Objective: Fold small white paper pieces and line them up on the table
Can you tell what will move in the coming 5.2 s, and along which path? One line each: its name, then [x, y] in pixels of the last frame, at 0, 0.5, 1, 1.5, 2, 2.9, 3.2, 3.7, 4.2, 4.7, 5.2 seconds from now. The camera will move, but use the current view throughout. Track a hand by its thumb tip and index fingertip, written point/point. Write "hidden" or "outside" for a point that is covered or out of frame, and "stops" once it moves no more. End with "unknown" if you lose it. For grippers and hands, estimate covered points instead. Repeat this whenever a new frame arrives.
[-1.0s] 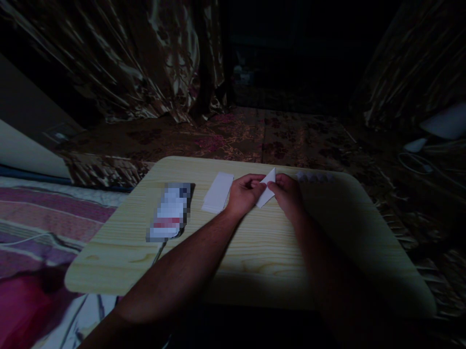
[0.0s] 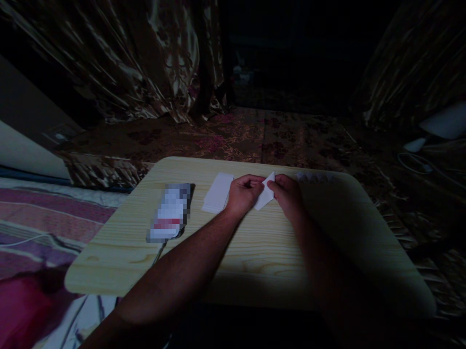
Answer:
right hand: [268, 182]/[270, 184] [268, 182]/[270, 185] [269, 182]/[270, 186] [271, 179]/[272, 185] [276, 177]/[276, 180] [271, 180]/[272, 183] [271, 180]/[273, 185] [270, 180]/[271, 184] [270, 181]/[270, 185] [267, 182]/[270, 187] [271, 179]/[273, 186]

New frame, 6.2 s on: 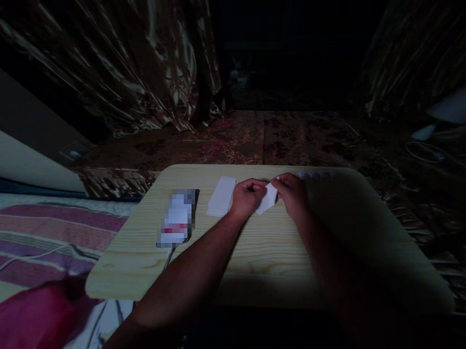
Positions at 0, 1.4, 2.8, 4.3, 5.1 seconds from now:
folded white paper piece: [268, 196] [266, 195] [261, 190] [262, 190] [258, 202]
left hand: [268, 189]/[267, 186] [266, 188]/[264, 185] [258, 184]/[257, 180] [259, 183]/[258, 180] [263, 188]/[261, 185]
right hand: [271, 179]/[275, 183] [272, 181]/[273, 184] [265, 186]/[267, 191] [265, 186]/[269, 194] [261, 196]/[267, 201]

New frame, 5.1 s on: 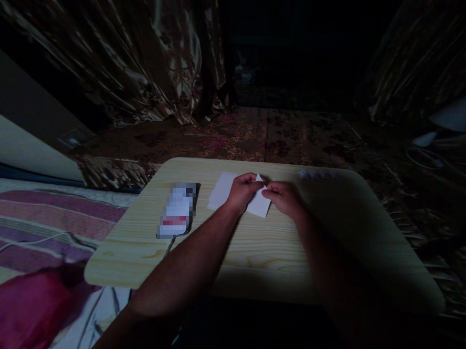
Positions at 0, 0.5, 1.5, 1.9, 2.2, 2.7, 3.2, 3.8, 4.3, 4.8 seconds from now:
folded white paper piece: [259, 199] [258, 200] [261, 200] [263, 202] [258, 195] [261, 197] [266, 189] [265, 195] stops
left hand: [265, 184]/[263, 182] [261, 181]/[259, 180] [266, 183]/[262, 184] [267, 184]/[262, 185] [257, 177]/[254, 179] [264, 179]/[261, 179] [266, 185]/[266, 179] [264, 187]/[267, 178] [264, 185]/[265, 182] [268, 184]/[265, 183]
right hand: [263, 192]/[268, 198] [262, 194]/[267, 199] [266, 189]/[267, 192] [269, 189]/[269, 192] [270, 191]/[268, 193] [266, 186]/[266, 187] [273, 181]/[273, 181] [271, 185]/[270, 183] stops

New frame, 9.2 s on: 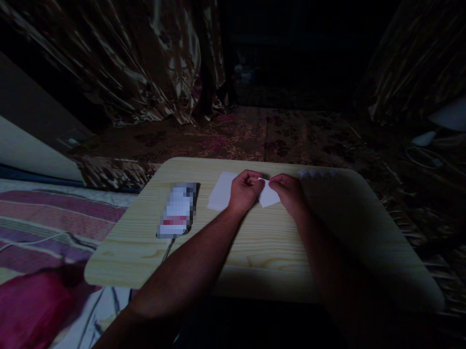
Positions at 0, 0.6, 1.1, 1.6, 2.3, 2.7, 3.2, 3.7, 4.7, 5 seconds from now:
left hand: [265, 181]/[262, 178] [266, 185]/[262, 178] [267, 185]/[261, 177] [265, 181]/[261, 182] [264, 180]/[260, 185] [265, 180]/[262, 185] [266, 181]/[261, 187] [266, 182]/[262, 187] [236, 171]/[222, 163] [222, 170]/[207, 163]

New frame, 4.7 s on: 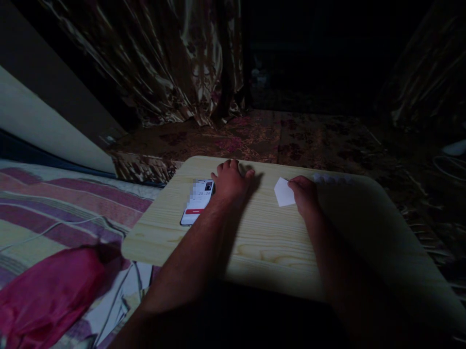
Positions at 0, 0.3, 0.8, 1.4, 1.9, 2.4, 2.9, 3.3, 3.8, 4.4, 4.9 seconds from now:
folded white paper piece: [285, 192] [285, 192] [284, 192] [277, 201] [276, 208] [277, 205] [278, 206] [274, 206] [274, 206] [284, 199] [281, 199]
left hand: [253, 171]/[240, 163] [240, 170]/[226, 162] [242, 182]/[228, 170] [269, 187]/[271, 191] [275, 194]/[274, 198] [273, 194]/[272, 198] [274, 198]/[267, 202] [248, 207]/[235, 195] [246, 211]/[231, 197] [285, 190]/[283, 194] [278, 188]/[278, 191]
right hand: [290, 183]/[290, 184] [290, 183]/[289, 184] [290, 183]/[290, 184] [278, 189]/[279, 191] [276, 191]/[276, 192] [277, 189]/[277, 190] [278, 190]/[278, 192] [276, 190]/[277, 192] [277, 190]/[277, 192] [287, 184]/[287, 186] [285, 184]/[284, 187]

